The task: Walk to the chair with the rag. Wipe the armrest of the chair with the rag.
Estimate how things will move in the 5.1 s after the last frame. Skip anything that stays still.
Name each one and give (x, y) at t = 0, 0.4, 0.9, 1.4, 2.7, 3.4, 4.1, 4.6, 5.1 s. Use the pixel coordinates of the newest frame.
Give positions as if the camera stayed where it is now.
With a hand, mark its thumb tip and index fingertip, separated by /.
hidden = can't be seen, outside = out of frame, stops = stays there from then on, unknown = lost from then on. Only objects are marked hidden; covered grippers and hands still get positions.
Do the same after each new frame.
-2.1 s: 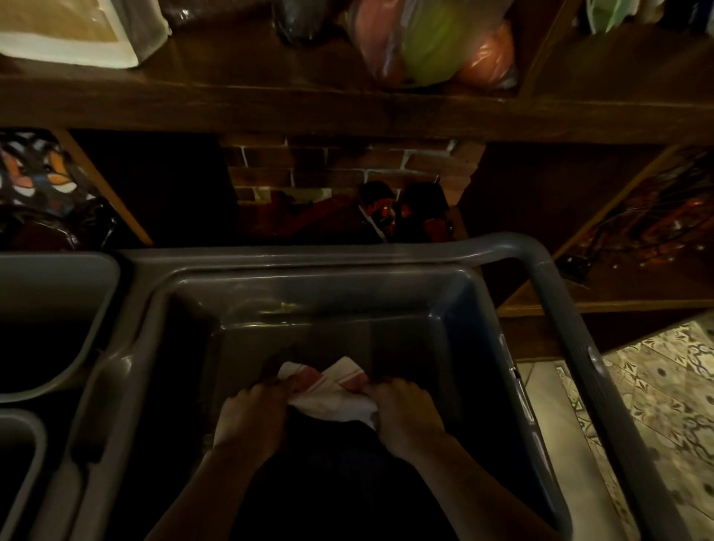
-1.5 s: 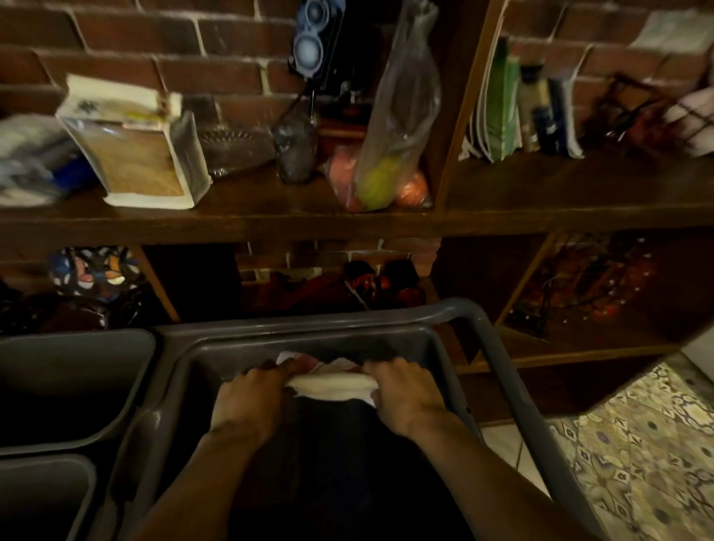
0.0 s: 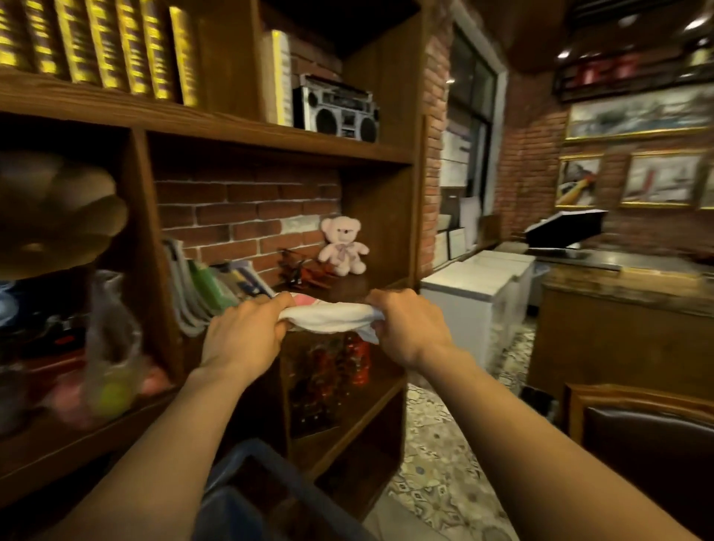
white rag with pink stripes: (330, 316) (522, 306) (631, 355) (585, 419) outside outside outside outside outside
left hand: (287, 319)/(297, 300) (485, 306)/(497, 286) (594, 352)/(603, 337) (551, 418)/(560, 406) outside outside stops
right hand: (367, 323)/(362, 306) (568, 317)/(552, 298) (682, 372)/(679, 360) (617, 433)/(618, 415) outside outside outside outside outside

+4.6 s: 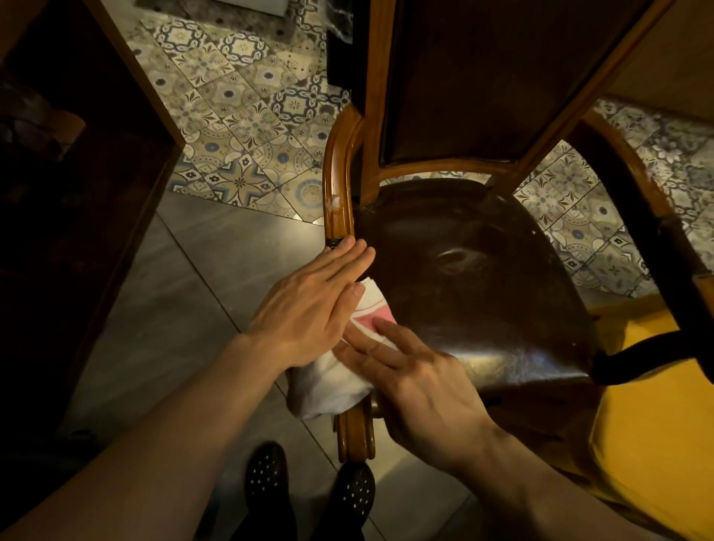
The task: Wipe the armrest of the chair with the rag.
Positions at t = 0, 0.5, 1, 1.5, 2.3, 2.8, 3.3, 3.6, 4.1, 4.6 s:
white rag with pink stripes: (340, 355) (471, 282) (318, 221) (322, 156) (328, 218) (344, 288) (551, 275) hidden hidden outside
left hand: (359, 279)/(371, 244) (360, 279)/(370, 243) (371, 300)/(371, 260) (363, 299)/(368, 255) (366, 312)/(365, 277) (339, 319)/(347, 246) (477, 228)/(576, 185) unknown
right hand: (379, 397)/(337, 342) (525, 290)/(503, 268) (365, 246)/(315, 206) (362, 179)/(312, 132) (362, 256)/(318, 212) (366, 297)/(336, 276) (595, 318)/(589, 265) unknown

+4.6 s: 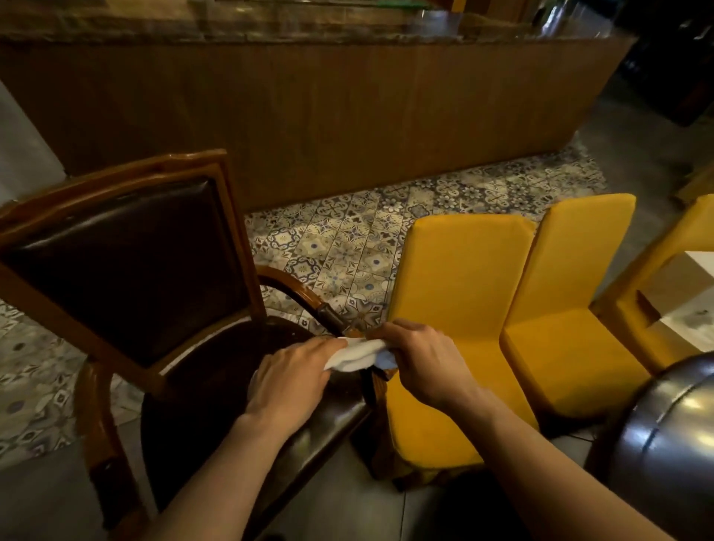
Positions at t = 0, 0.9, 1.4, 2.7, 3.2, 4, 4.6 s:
white rag with pink stripes: (359, 355) (353, 332) (359, 337) (368, 342) (365, 341) (292, 318) (319, 289)
left hand: (330, 363)/(348, 329) (358, 364)/(356, 324) (377, 346)/(366, 322) (379, 356)/(376, 334) (370, 357)/(373, 331) (278, 338)/(272, 316) (325, 297)/(325, 287)
right hand: (375, 350)/(370, 337) (371, 349)/(363, 330) (357, 313)/(338, 297) (351, 315)/(324, 314) (348, 314)/(323, 314) (350, 322)/(320, 311) (340, 328)/(323, 310)

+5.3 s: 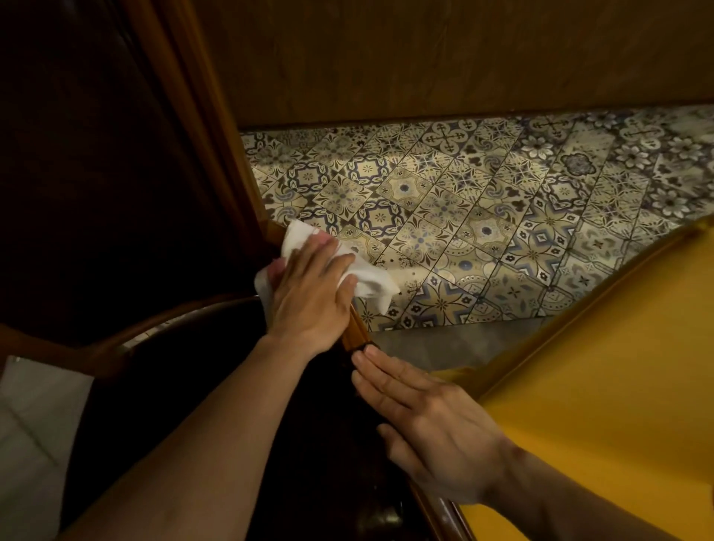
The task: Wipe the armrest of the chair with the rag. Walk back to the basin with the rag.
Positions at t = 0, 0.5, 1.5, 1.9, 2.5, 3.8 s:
white rag with pink stripes: (321, 268) (361, 333) (402, 507) outside hidden hidden
left hand: (351, 276)/(351, 253) (391, 337)/(395, 312) (446, 491)/(461, 441) outside/(514, 487) unknown
right hand: (381, 422)/(358, 367) (379, 469)/(364, 393) (440, 514)/(451, 391) outside/(697, 465) unknown

